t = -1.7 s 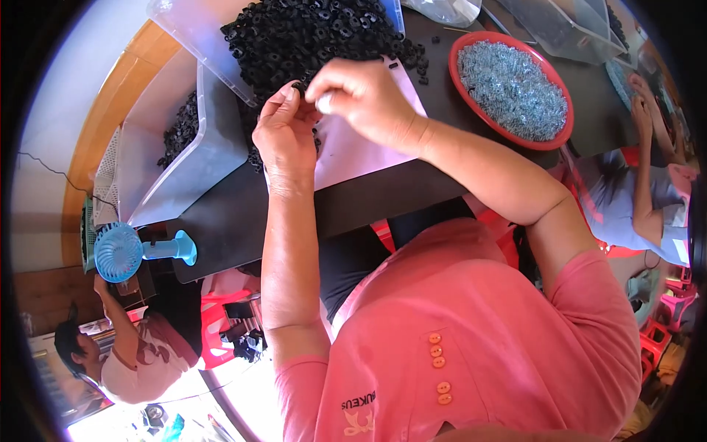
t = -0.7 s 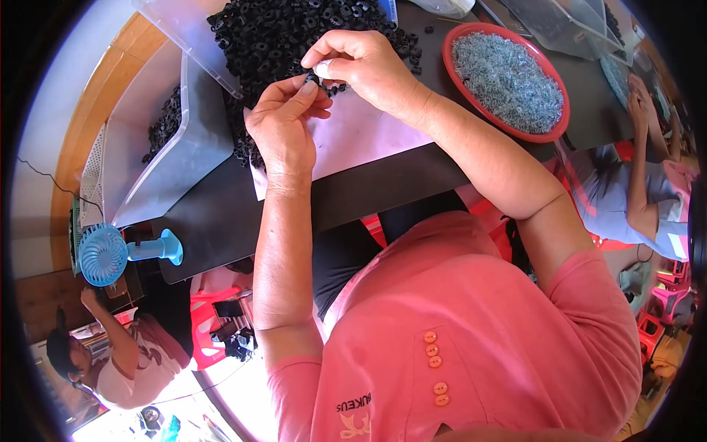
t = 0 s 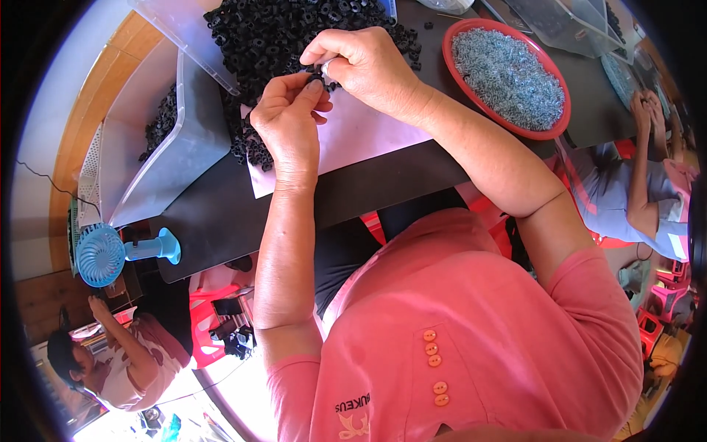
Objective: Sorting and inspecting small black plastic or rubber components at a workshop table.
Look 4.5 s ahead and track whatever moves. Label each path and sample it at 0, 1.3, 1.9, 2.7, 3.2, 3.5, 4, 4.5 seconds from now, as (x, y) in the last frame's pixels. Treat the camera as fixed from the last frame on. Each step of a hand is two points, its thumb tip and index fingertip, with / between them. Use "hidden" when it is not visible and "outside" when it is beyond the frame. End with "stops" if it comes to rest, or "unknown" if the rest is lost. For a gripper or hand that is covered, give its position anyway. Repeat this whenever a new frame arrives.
left hand: (315, 81)/(315, 78) (311, 82)/(310, 85) (298, 80)/(301, 78) (317, 80)/(319, 79) (322, 84)/(323, 83) (324, 85)/(325, 87) (313, 84)/(314, 86) (313, 83)/(318, 82)
right hand: (326, 61)/(310, 59) (317, 80)/(309, 79) (317, 84)/(290, 56) (334, 59)/(310, 51) (334, 64)/(309, 60) (333, 69)/(311, 67) (317, 83)/(304, 81) (331, 68)/(305, 60)

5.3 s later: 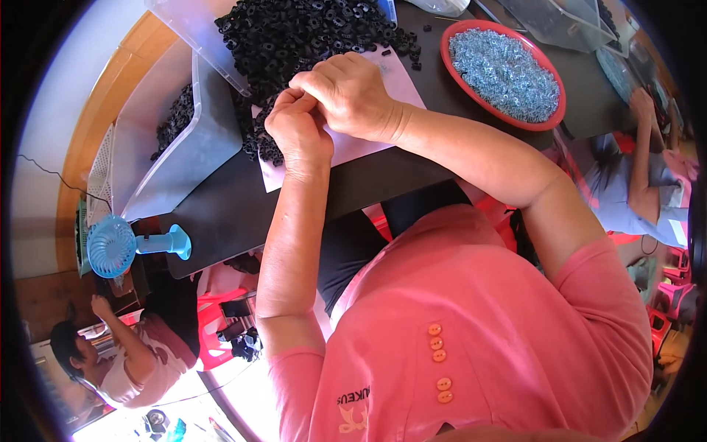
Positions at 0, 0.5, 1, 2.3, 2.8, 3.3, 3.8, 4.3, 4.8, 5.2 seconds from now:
left hand: (309, 89)/(310, 81) (192, 70)/(191, 71) (362, 110)/(364, 98) (319, 105)/(315, 99) (315, 90)/(319, 84) (310, 108)/(301, 92) (312, 142)/(277, 103) (300, 103)/(283, 88) (302, 101)/(294, 89) (294, 103)/(291, 96)
right hand: (317, 93)/(300, 84) (331, 49)/(323, 9) (362, 35)/(358, 29) (357, 44)/(358, 47) (364, 36)/(364, 37) (370, 29)/(367, 30) (363, 44)/(361, 44) (361, 46)/(360, 45) (357, 54)/(352, 56) (353, 59)/(351, 61)

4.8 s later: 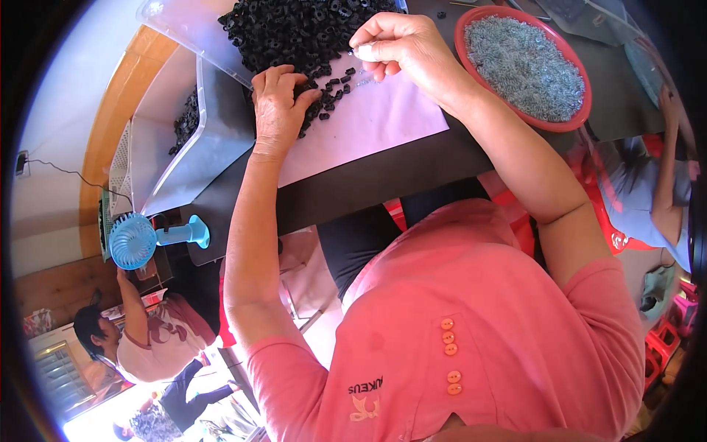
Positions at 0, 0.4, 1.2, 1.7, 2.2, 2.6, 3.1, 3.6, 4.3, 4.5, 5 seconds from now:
small black plastic ring: hidden hidden (343, 86) (338, 86) (338, 87) (340, 88) (342, 86) (312, 79) (308, 80) (311, 82) (322, 84)
left hand: (313, 94)/(304, 83) (305, 96)/(301, 89) (349, 91)/(344, 82) (339, 92)/(332, 84) (336, 91)/(336, 81) (341, 95)/(335, 86) (348, 95)/(342, 90) (314, 86)/(314, 85) (309, 85)/(307, 85) (312, 86)/(308, 85) (322, 88)/(320, 84)
right hand: (360, 49)/(356, 50) (356, 54)/(354, 56) (348, 68)/(343, 66) (345, 82)/(339, 78) (347, 79)/(342, 76) (350, 75)/(346, 70) (351, 78)/(343, 73) (357, 65)/(343, 57) (362, 67)/(358, 65) (361, 68)/(354, 66) (342, 65)/(336, 65)

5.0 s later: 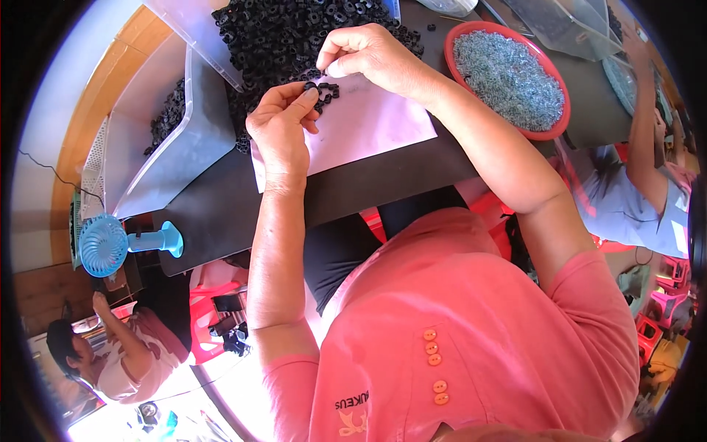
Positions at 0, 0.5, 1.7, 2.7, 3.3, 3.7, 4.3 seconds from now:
left hand: (311, 90)/(308, 87) (317, 90)/(316, 86) (321, 92)/(322, 89) (323, 95)/(323, 94) (303, 87)/(308, 89) (310, 88)/(314, 87) (313, 94)/(315, 95)
right hand: (333, 68)/(326, 68) (326, 77)/(321, 79) (328, 73)/(313, 72) (325, 85)/(314, 82) (327, 80)/(297, 60) (324, 73)/(312, 70) (325, 81)/(306, 77)

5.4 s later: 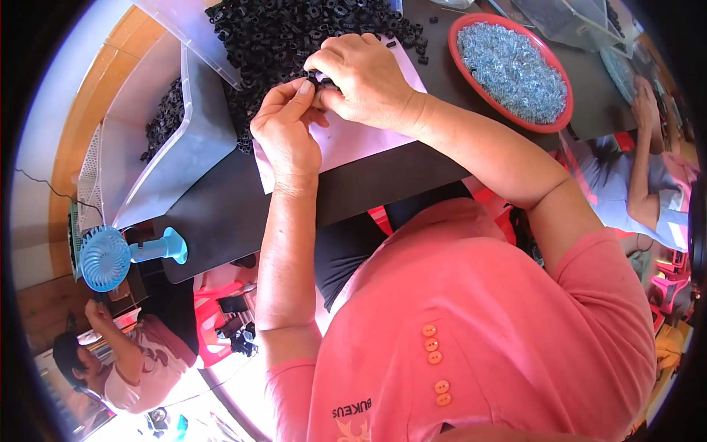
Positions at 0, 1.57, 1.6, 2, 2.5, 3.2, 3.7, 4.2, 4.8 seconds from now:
left hand: (305, 83)/(311, 82) (324, 58)/(316, 51) (321, 58)/(313, 52) (305, 68)/(297, 64) (326, 60)/(316, 56) (341, 85)/(337, 85) (337, 79)/(328, 80) (341, 76)/(331, 80) (358, 100)/(349, 96)
right hand: (325, 88)/(313, 66) outside (363, 0)/outside (354, 21)/(357, 16) (356, 21)/(360, 20) (353, 25)/(355, 24) (339, 64)/(333, 63) (341, 64)/(326, 58) (355, 33)/(348, 25)

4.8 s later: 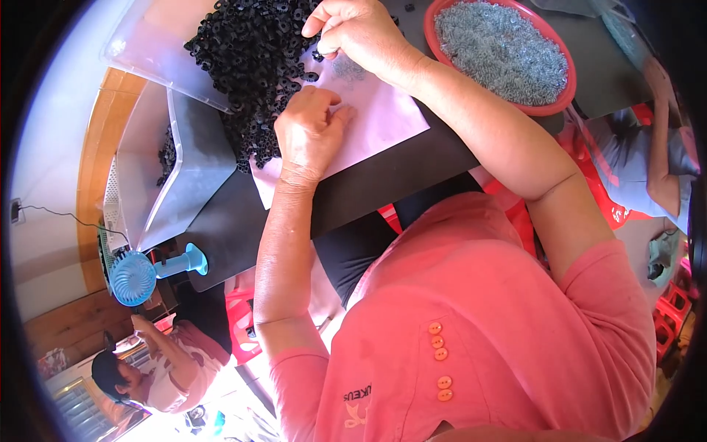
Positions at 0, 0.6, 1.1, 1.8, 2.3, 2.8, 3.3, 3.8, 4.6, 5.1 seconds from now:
small black plastic ring: hidden (302, 65) (304, 81) (304, 86) (235, 92) hidden hidden hidden hidden (270, 79)
left hand: (341, 107)/(331, 106) (303, 70)/(301, 67) (307, 86)/(305, 81) (304, 89)/(302, 82) (236, 94)/(239, 91) (248, 89)/(249, 88) (255, 83)/(254, 82) (263, 83)/(261, 82) (249, 95)/(250, 84) (264, 83)/(268, 79)
right hand: (321, 43)/(312, 37) (321, 45)/(309, 40) (311, 63)/(298, 58) (298, 77)/(291, 69) (306, 112)/(303, 111) (312, 115)/(306, 115) (314, 123)/(305, 124) (317, 120)/(306, 121) (268, 120)/(243, 120) (286, 66)/(264, 61)

